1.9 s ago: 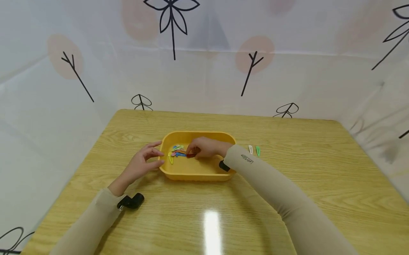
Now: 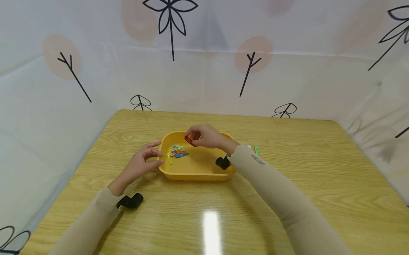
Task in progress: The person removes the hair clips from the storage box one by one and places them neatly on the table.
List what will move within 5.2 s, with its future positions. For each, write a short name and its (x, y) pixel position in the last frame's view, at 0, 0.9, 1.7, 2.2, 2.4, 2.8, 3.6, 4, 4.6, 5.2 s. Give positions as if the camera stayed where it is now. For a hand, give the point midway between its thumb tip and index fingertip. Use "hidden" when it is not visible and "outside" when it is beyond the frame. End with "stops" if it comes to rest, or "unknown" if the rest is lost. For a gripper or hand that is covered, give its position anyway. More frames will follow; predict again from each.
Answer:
dark red hair clip: (189, 140) (205, 133) (234, 139) (247, 142) (252, 143) (260, 145) (265, 149) stops
right hand: (194, 140) (210, 133) (239, 138) (253, 141) (257, 142) (265, 144) (272, 148) (271, 149) stops

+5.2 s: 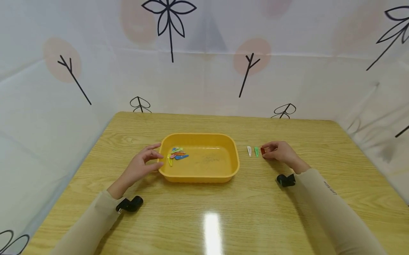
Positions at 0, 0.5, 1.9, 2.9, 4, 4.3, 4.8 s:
right hand: (269, 152) (270, 143) (233, 134) (203, 140) (189, 156) (188, 158) (184, 160)

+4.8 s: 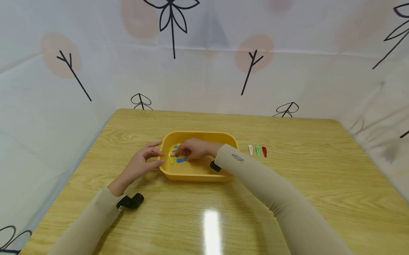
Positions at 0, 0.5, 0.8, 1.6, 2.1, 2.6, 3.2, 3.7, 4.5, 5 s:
blue hair clip: (181, 160) (182, 157) (182, 156) (181, 138) (189, 130) (197, 126) (213, 126) (228, 129) (244, 138) (255, 142)
right hand: (186, 159) (186, 157) (187, 156) (186, 139) (194, 131) (202, 127) (218, 126) (233, 129) (250, 138) (260, 142)

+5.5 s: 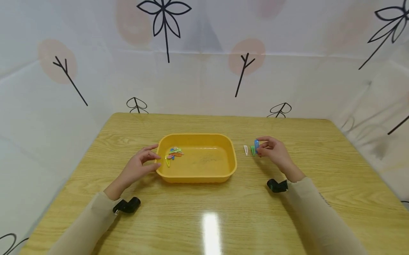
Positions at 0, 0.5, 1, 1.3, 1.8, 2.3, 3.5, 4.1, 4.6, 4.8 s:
blue hair clip: (257, 145) (263, 148) (265, 150) stops
right hand: (263, 144) (271, 147) (273, 149) (272, 150) (271, 151) (271, 151) (273, 143) (261, 139) (250, 137) (247, 136)

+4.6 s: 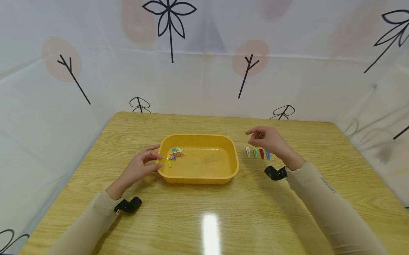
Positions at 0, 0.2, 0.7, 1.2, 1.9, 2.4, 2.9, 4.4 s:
light green hair clip: (178, 150) (178, 150) (178, 150) (178, 150) (178, 150) (178, 150) (178, 150) (180, 158)
right hand: (253, 138) (250, 138) (235, 138) (220, 137) (201, 141) (192, 146) (186, 152) (186, 156)

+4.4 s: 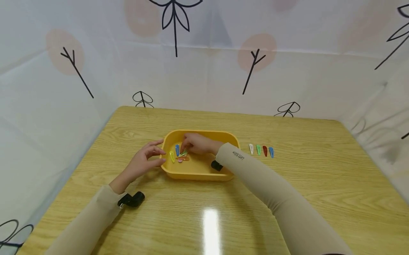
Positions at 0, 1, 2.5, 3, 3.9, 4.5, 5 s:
light green hair clip: (183, 154) hidden (186, 151) (185, 153) (180, 142) (184, 134) (196, 128)
orange hair clip: (184, 159) (190, 158) hidden hidden (197, 155) stops
right hand: (189, 152) (193, 153) (191, 154) (191, 153) (185, 142) (190, 135) (201, 130)

